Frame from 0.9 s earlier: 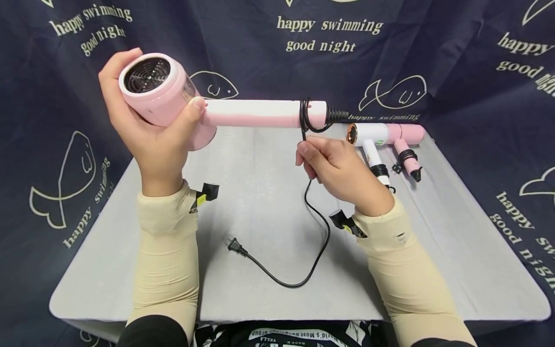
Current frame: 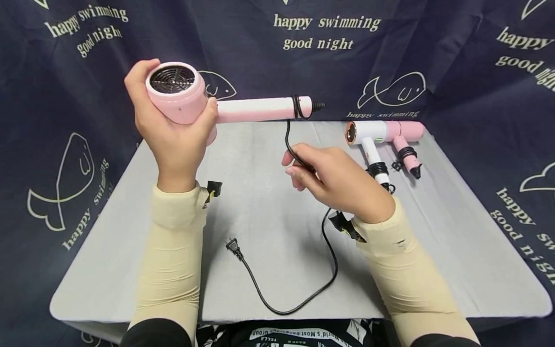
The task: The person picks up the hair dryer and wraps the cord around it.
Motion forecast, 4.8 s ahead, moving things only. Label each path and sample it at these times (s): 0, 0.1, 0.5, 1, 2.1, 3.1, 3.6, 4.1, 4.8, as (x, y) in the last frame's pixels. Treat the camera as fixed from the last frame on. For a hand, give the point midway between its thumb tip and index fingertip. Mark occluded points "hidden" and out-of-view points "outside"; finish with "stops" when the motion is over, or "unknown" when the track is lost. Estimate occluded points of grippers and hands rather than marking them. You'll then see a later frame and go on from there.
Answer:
light pink hair dryer with black cord: (221, 111) (223, 114) (232, 125) (245, 136) (221, 110) (227, 115) (241, 134) (247, 142) (251, 146)
left hand: (189, 80) (193, 81) (208, 89) (230, 101) (191, 82) (199, 85) (222, 98) (230, 107) (230, 106)
right hand: (294, 168) (297, 167) (316, 143) (344, 113) (304, 148) (302, 162) (315, 154) (323, 150) (320, 154)

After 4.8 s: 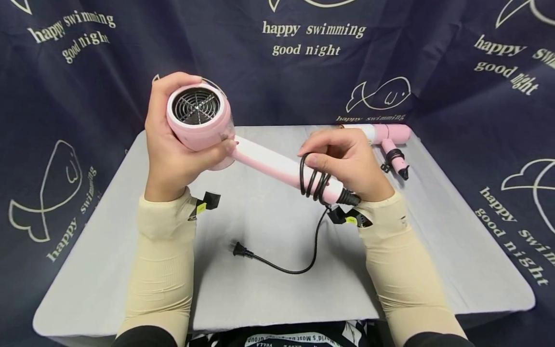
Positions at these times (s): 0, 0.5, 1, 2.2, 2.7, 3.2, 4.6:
light pink hair dryer with black cord: (240, 149) (229, 134) (198, 107) (232, 141) (241, 154) (229, 131) (232, 142)
left hand: (219, 110) (201, 96) (160, 82) (215, 106) (226, 118) (203, 95) (216, 107)
right hand: (309, 157) (295, 157) (272, 163) (310, 140) unknown

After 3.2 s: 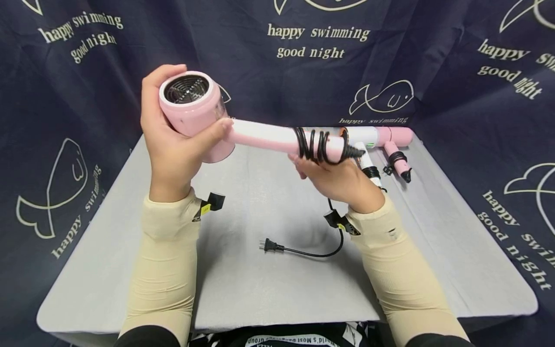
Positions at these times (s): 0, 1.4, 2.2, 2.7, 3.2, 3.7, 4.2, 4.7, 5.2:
light pink hair dryer with black cord: (237, 131) (238, 142) (242, 153) (234, 134) (226, 120) (223, 118) (244, 148) (257, 170) (245, 152)
left hand: (212, 96) (223, 107) (225, 112) (209, 96) (197, 88) (197, 88) (231, 113) (242, 129) (217, 112)

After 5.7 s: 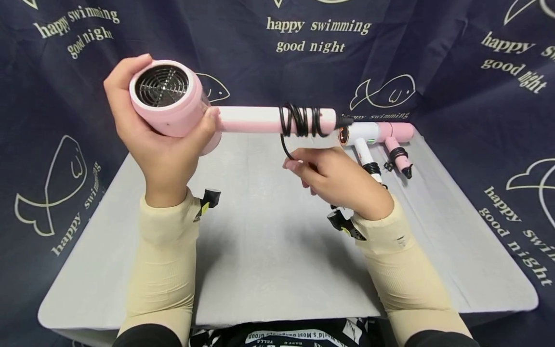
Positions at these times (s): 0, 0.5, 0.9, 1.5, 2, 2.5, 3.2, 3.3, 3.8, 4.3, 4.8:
light pink hair dryer with black cord: (223, 119) (228, 121) (239, 133) (248, 157) (235, 132) (226, 113) (227, 114) (227, 114) (242, 128) (247, 146) (249, 137)
left hand: (188, 86) (203, 86) (220, 97) (237, 121) (212, 95) (195, 81) (199, 84) (200, 84) (219, 96) (234, 110) (225, 96)
right hand: (294, 169) (300, 168) (304, 160) (311, 161) (305, 152) (302, 148) (301, 141) (303, 140) (299, 146) (281, 164) (293, 155)

